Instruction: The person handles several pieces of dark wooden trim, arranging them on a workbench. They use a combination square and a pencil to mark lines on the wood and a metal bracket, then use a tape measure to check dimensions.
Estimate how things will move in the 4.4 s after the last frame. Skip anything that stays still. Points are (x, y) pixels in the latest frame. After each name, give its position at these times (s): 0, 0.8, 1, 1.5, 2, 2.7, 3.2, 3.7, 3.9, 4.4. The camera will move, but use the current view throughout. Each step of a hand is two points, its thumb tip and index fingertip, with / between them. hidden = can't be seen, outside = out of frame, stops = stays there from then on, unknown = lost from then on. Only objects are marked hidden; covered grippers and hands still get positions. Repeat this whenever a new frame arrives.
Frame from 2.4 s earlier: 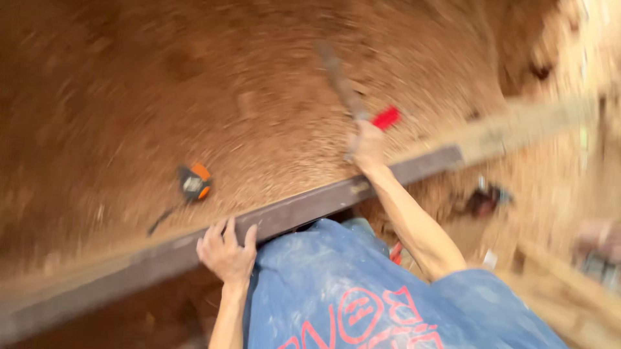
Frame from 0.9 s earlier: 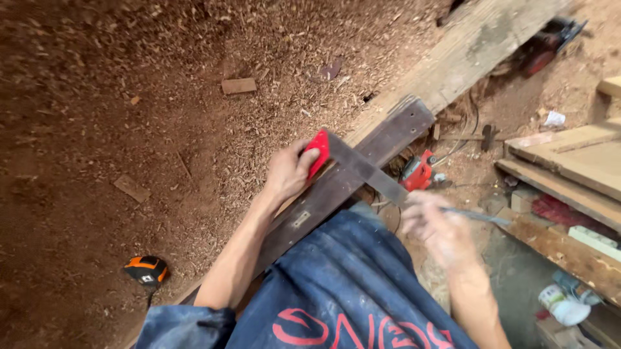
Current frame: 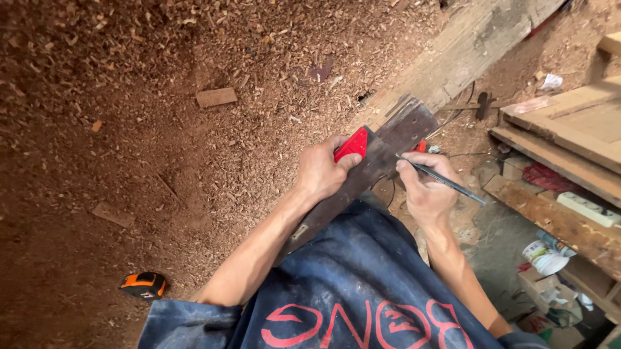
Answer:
try square with red handle: (376, 150) (373, 148) (373, 148) (377, 155) (383, 149) (382, 145) (365, 171) (361, 170) stops
dark pencil: (442, 180) (423, 169) (425, 170) (436, 181) (460, 192) (433, 158) (463, 184) (433, 193) (419, 197) (408, 190)
left hand: (360, 158)/(351, 144) (359, 158)/(350, 144) (359, 159)/(350, 142) (358, 158)/(348, 145) (364, 153)/(353, 146) (365, 151)/(353, 144) (344, 171)/(333, 163) stops
right hand: (403, 161)/(411, 157) (393, 148)/(399, 146) (396, 153)/(402, 152) (410, 164)/(414, 163) (425, 170)/(431, 169) (402, 142)/(405, 142) (430, 169)/(436, 166) (401, 178)/(405, 173) (386, 180)/(394, 174) (378, 172)/(383, 169)

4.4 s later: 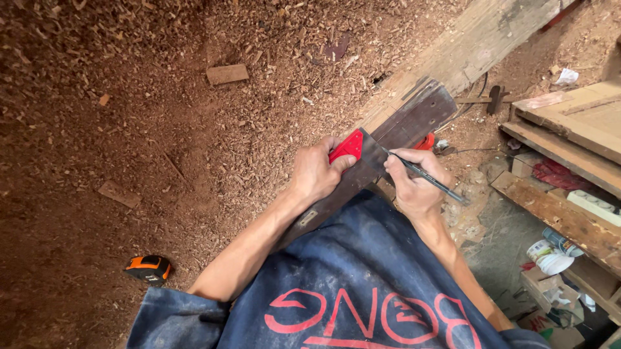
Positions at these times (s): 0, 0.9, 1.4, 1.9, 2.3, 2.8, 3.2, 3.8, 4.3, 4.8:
try square with red handle: (373, 153) (377, 157) (372, 161) (371, 160) (369, 158) (373, 161) (373, 177) (340, 258) (313, 299) outside
dark pencil: (424, 175) (460, 187) (454, 187) (440, 178) (427, 168) (439, 182) (461, 211) (336, 256) (297, 269) outside
left hand: (355, 158)/(343, 148) (353, 160)/(343, 146) (349, 163)/(337, 154) (350, 163)/(338, 154) (350, 163)/(337, 153) (350, 162)/(336, 154) (349, 176)/(337, 164) (326, 270)/(317, 259) (342, 330)/(319, 302) outside
right hand: (393, 157)/(398, 154) (424, 174)/(425, 172) (419, 173)/(422, 171) (403, 164)/(405, 160) (392, 154)/(396, 151) (407, 168)/(410, 167) (428, 192)/(427, 192) (321, 276)/(337, 267) (316, 282)/(321, 273) outside

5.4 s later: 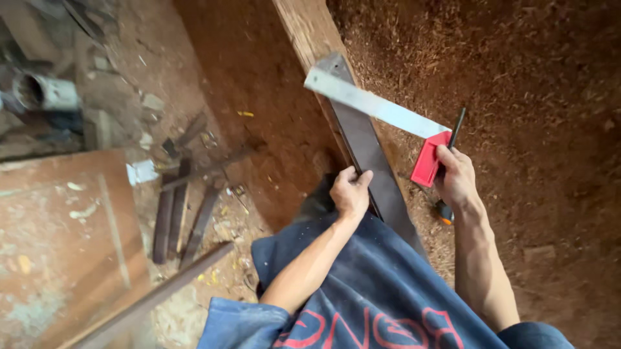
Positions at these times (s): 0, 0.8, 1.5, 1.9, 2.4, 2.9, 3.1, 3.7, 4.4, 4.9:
try square with red handle: (408, 120) (387, 138) (391, 132) (403, 126) (472, 145) stops
dark pencil: (455, 131) (429, 156) (429, 152) (444, 155) (454, 246) (453, 273) (464, 272) (475, 294) (478, 302) (459, 312)
long dark grooved wooden board: (403, 231) (403, 231) (403, 231) (403, 231) (403, 231) (444, 238) (453, 243) (459, 274) (448, 293) (430, 282)
long dark grooved wooden board: hidden hidden hidden hidden hidden (410, 300) (410, 300) (421, 297) (439, 316) (425, 298)
left hand: (370, 175)/(355, 168) (362, 174)/(360, 171) (367, 178)/(364, 174) (366, 181)/(364, 178) (371, 194)/(368, 191) (405, 231)/(392, 220) (414, 243)/(400, 229) (400, 227)/(381, 217) (410, 225)/(387, 220) (378, 224)/(375, 232)
right hand: (439, 147)/(430, 147) (416, 168)/(407, 169) (416, 163)/(409, 163) (433, 165)/(423, 161) (437, 249)/(440, 253) (427, 294)/(444, 281) (438, 292)/(454, 287) (461, 319)/(452, 299) (459, 333)/(459, 315) (441, 327)/(455, 323)

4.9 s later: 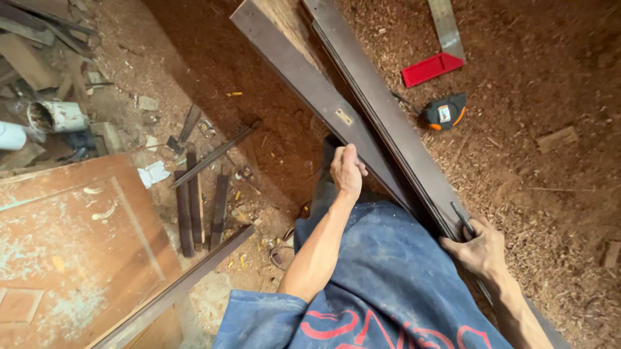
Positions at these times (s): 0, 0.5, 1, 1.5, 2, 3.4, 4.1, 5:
dark pencil: (463, 220) (460, 219) (463, 219) (457, 221) (440, 224) (439, 240) (420, 318) outside
long dark grooved wooden board: (449, 218) (447, 214) (454, 206) (450, 201) (442, 202) (426, 224) (401, 288) outside
long dark grooved wooden board: (412, 204) (407, 202) (401, 202) (403, 207) (398, 209) (401, 207) (387, 182) (403, 184)
left hand: (354, 144)/(355, 155) (343, 144)/(344, 145) (343, 142)/(345, 142) (365, 162)/(360, 162) (361, 161)/(358, 160) (377, 172)/(382, 157) (379, 186)/(403, 185) (400, 189)/(413, 182)
right hand: (445, 240)/(462, 233) (443, 239)/(461, 236) (443, 237)/(458, 225) (435, 235)/(453, 226) (426, 239)/(444, 224) (417, 266)/(423, 248) (386, 303)/(407, 296) outside

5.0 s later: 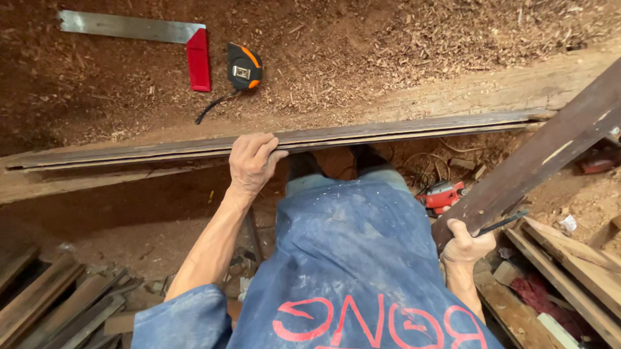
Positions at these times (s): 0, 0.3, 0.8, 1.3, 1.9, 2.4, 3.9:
dark pencil: (500, 224) (499, 212) (484, 206) (440, 165) (368, 152) (361, 146) hidden
long dark grooved wooden board: (480, 208) (477, 197) (461, 191) (429, 203) (353, 186) (338, 167) (307, 122)
long dark grooved wooden board: (286, 141) (289, 141) (289, 139) (288, 147) (288, 147) (288, 147) (302, 126)
left hand: (283, 151)/(275, 141) (286, 150)/(277, 141) (287, 147)/(275, 143) (351, 161)/(345, 132) (269, 168)/(279, 167) (244, 174)/(271, 157) (217, 140)/(210, 152)
right hand: (454, 220)/(468, 199) (456, 212)/(465, 194) (444, 209)/(452, 210) (442, 222)/(414, 196) (361, 197)/(378, 168) (363, 185)/(373, 146) (293, 111)/(303, 136)

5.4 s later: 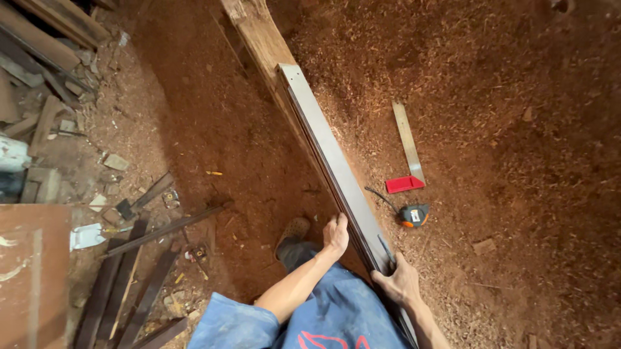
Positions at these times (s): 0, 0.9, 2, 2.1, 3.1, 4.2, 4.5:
dark pencil: (386, 250) (365, 252) (376, 273) (384, 269) outside outside outside
long dark grooved wooden board: (376, 247) (357, 242) (362, 237) (370, 235) (433, 333) (447, 330) (445, 328)
long dark grooved wooden board: (363, 250) (351, 249) (379, 236) (390, 237) outside outside (460, 347)
left hand: (343, 212)/(341, 216) (361, 212)/(337, 223) (337, 175)/(373, 202) (344, 171)/(384, 192) outside/(419, 319) outside/(427, 307) (424, 342)/(422, 302)
right hand: (375, 273)/(392, 265) (357, 276)/(374, 262) (359, 281)/(389, 258) (366, 277)/(396, 257) outside outside outside

